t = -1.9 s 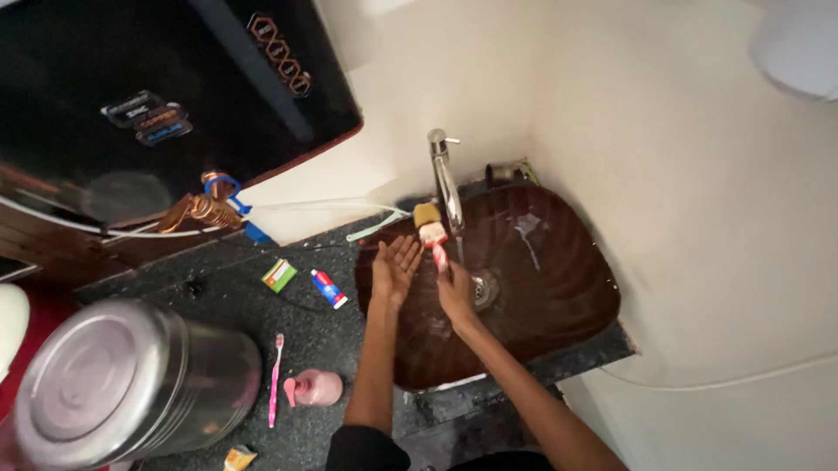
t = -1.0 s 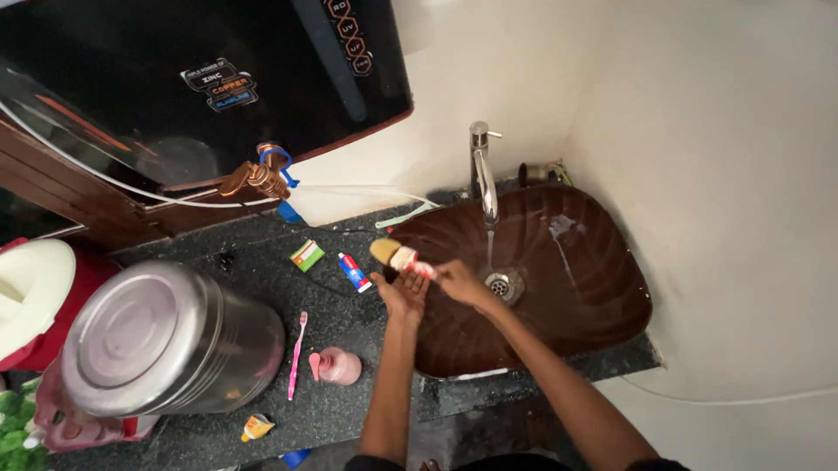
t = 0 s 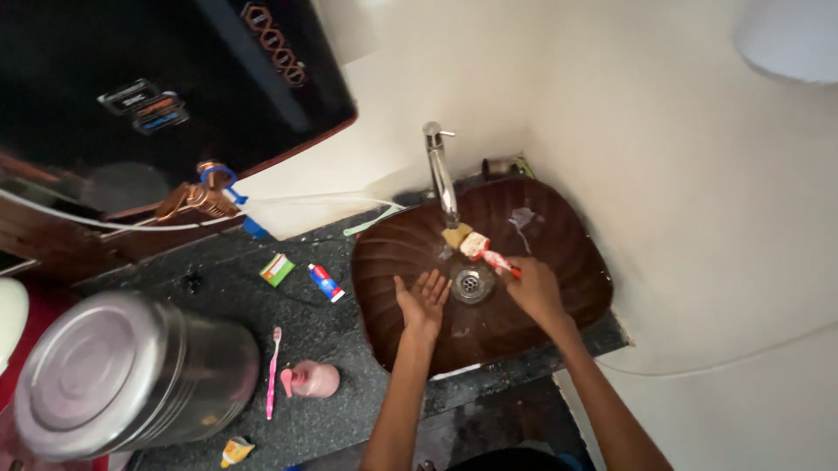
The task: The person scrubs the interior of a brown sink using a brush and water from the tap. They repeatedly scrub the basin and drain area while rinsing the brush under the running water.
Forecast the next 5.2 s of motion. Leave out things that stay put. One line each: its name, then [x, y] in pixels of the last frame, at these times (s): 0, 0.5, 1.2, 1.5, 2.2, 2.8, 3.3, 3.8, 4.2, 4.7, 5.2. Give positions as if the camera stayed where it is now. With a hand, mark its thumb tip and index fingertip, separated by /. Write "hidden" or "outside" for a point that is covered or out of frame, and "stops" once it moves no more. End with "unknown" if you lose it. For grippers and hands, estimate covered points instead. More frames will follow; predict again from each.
red-handled paint brush: [483, 253] [506, 207] [615, 273] [609, 292] [476, 261] [467, 275] [389, 303] [463, 366] [502, 365] [568, 348] [503, 348]
left hand: [396, 277]/[428, 272] [405, 239]/[443, 232] [401, 243]/[448, 236] [404, 244]/[453, 240] [388, 261]/[435, 250] [399, 254]/[447, 256] [298, 309]/[333, 302] [369, 371]/[394, 353] [408, 385]/[450, 389] [398, 389]/[444, 388] [386, 396]/[435, 388]
right hand: [499, 269]/[502, 262] [520, 223]/[518, 219] [619, 306]/[631, 287] [629, 335]/[625, 307] [493, 278]/[495, 265] [478, 290]/[479, 274] [404, 311]/[401, 303] [484, 365]/[484, 360] [513, 377]/[517, 373] [582, 362]/[586, 361] [516, 359]/[518, 350]

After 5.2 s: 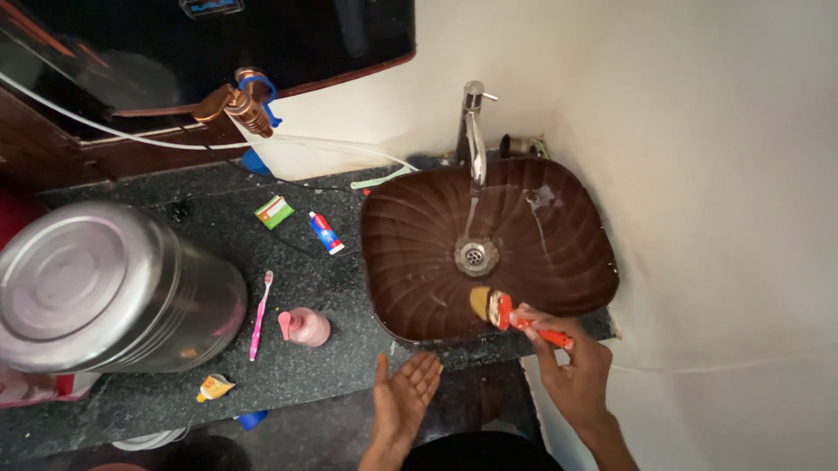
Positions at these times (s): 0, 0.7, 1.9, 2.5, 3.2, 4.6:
red-handled paint brush: [517, 319] [516, 313] [527, 270] [570, 346] [532, 380] [582, 356]
left hand: [379, 354]/[426, 354] [372, 355]/[418, 351] [394, 290]/[416, 290] [474, 281]/[503, 309] [490, 280]/[516, 312] [469, 292]/[490, 317]
right hand: [529, 331]/[533, 323] [539, 315]/[546, 309] [556, 270]/[561, 268] [592, 367]/[597, 365] [549, 407]/[544, 408] [579, 368]/[580, 352]

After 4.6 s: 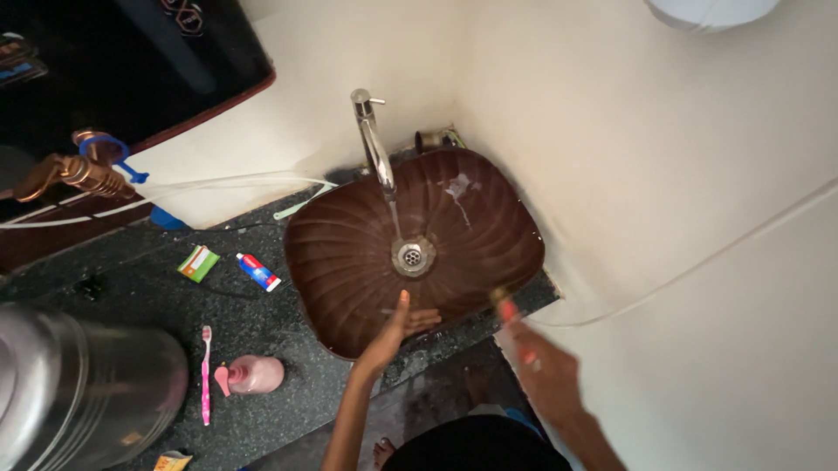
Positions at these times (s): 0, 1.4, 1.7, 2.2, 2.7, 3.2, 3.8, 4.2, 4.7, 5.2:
red-handled paint brush: [516, 330] [497, 315] [441, 248] [423, 250] [421, 245] [418, 242] [467, 291] [535, 342] [476, 355] [490, 366]
left hand: [401, 296]/[434, 314] [368, 307]/[404, 321] [369, 311]/[404, 322] [377, 314]/[403, 324] [384, 309]/[409, 322] [394, 301]/[417, 317] [386, 245]/[413, 248] [443, 262]/[467, 280] [448, 286]/[467, 300] [444, 287]/[468, 304]
right hand: [515, 341]/[513, 326] [513, 311]/[518, 302] [459, 251]/[470, 247] [442, 268]/[442, 259] [437, 259]/[433, 247] [438, 258]/[428, 243] [495, 321]/[489, 302] [560, 377]/[553, 352] [498, 379]/[493, 362] [507, 397]/[505, 375]

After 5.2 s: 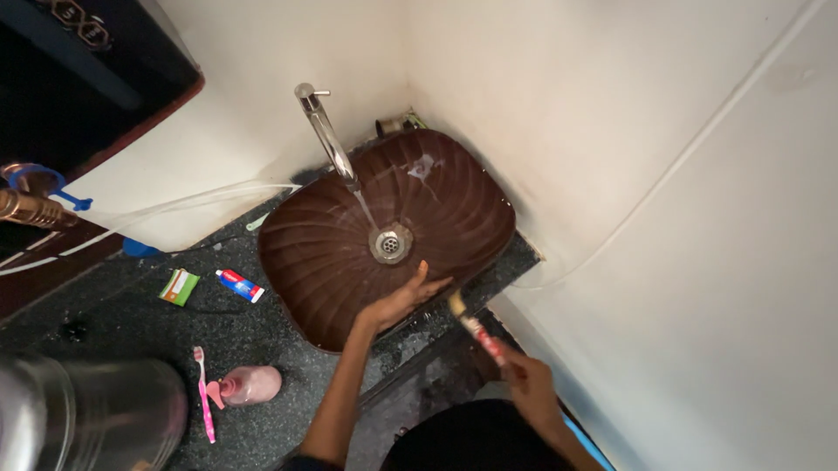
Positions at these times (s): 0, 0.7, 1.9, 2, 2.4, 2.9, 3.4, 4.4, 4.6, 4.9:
red-handled paint brush: [482, 336] [528, 296] [534, 271] [529, 281] [485, 335] [529, 273] [414, 370] [392, 218] [389, 229] [391, 272]
left hand: [419, 267]/[450, 280] [420, 283]/[433, 290] [416, 281]/[435, 289] [415, 279]/[434, 289] [414, 282]/[436, 289] [418, 284]/[433, 287] [403, 305]/[409, 304] [280, 406]/[311, 388] [315, 404]/[335, 389] [371, 353]/[382, 346]
right hand: [502, 362]/[497, 343] [550, 323]/[544, 304] [549, 300]/[549, 283] [543, 313]/[542, 294] [506, 352]/[499, 337] [540, 297]/[539, 281] [445, 388]/[439, 375] [420, 236]/[409, 221] [413, 249]/[402, 235] [407, 302]/[403, 281]

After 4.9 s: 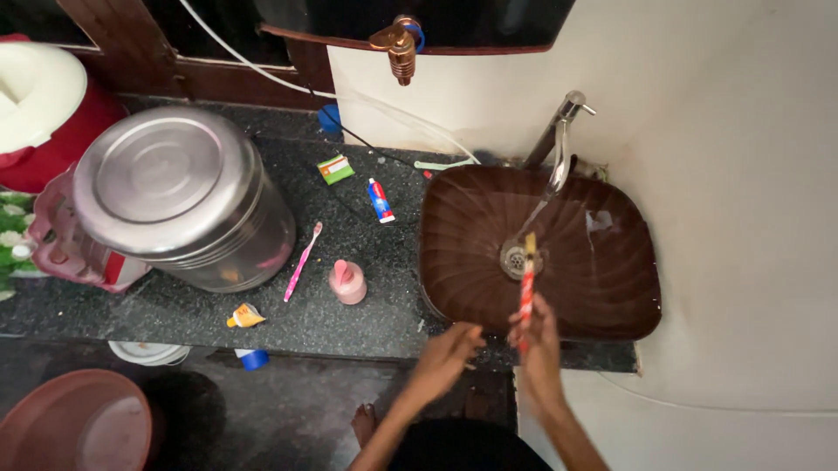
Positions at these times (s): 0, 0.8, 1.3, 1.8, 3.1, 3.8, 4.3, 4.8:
red-handled paint brush: [528, 285] [468, 257] [455, 239] [390, 208] [433, 365] [502, 350] [552, 272] [551, 258]
left hand: [472, 335]/[477, 336] [447, 282]/[446, 272] [443, 248]/[438, 249] [382, 224]/[381, 215] [419, 379]/[428, 370] [500, 367]/[506, 355] [482, 280]/[480, 276] [472, 292]/[463, 268]
right hand: [525, 319]/[529, 299] [498, 369]/[497, 356] [519, 374]/[516, 366] [519, 359]/[515, 354] [515, 338]/[509, 335] [547, 366]/[544, 358] [560, 304]/[565, 291] [563, 286]/[569, 264]

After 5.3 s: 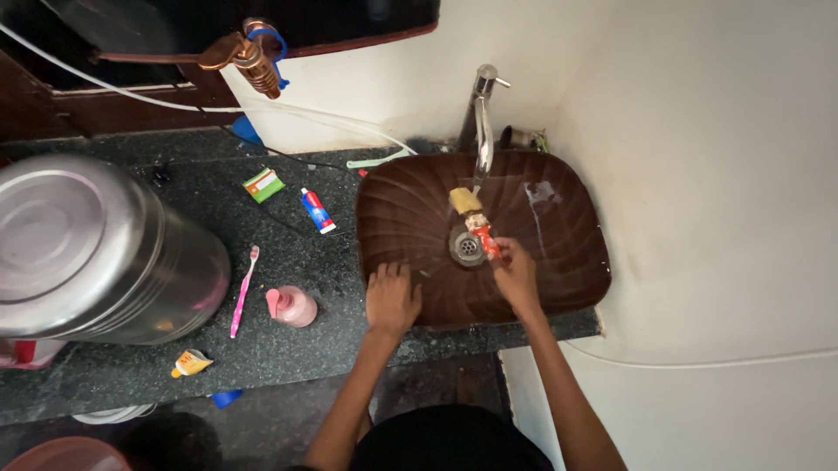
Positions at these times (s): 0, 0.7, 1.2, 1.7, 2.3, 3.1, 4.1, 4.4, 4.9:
red-handled paint brush: [482, 232] [420, 188] [405, 218] [389, 215] [479, 245] [468, 247] [492, 247] [485, 243] [477, 239]
left hand: [418, 286]/[406, 265] [417, 284]/[405, 274] [417, 285]/[404, 273] [417, 285]/[406, 275] [420, 286]/[408, 283] [422, 289]/[408, 286] [442, 251]/[449, 248] [466, 212]/[473, 218] [469, 204]/[473, 206]
right hand: [491, 254]/[496, 240] [434, 216]/[427, 190] [424, 244]/[410, 218] [408, 240]/[395, 219] [488, 266]/[487, 248] [482, 269]/[472, 256] [502, 279]/[499, 252] [493, 277]/[492, 250] [490, 272]/[489, 245]

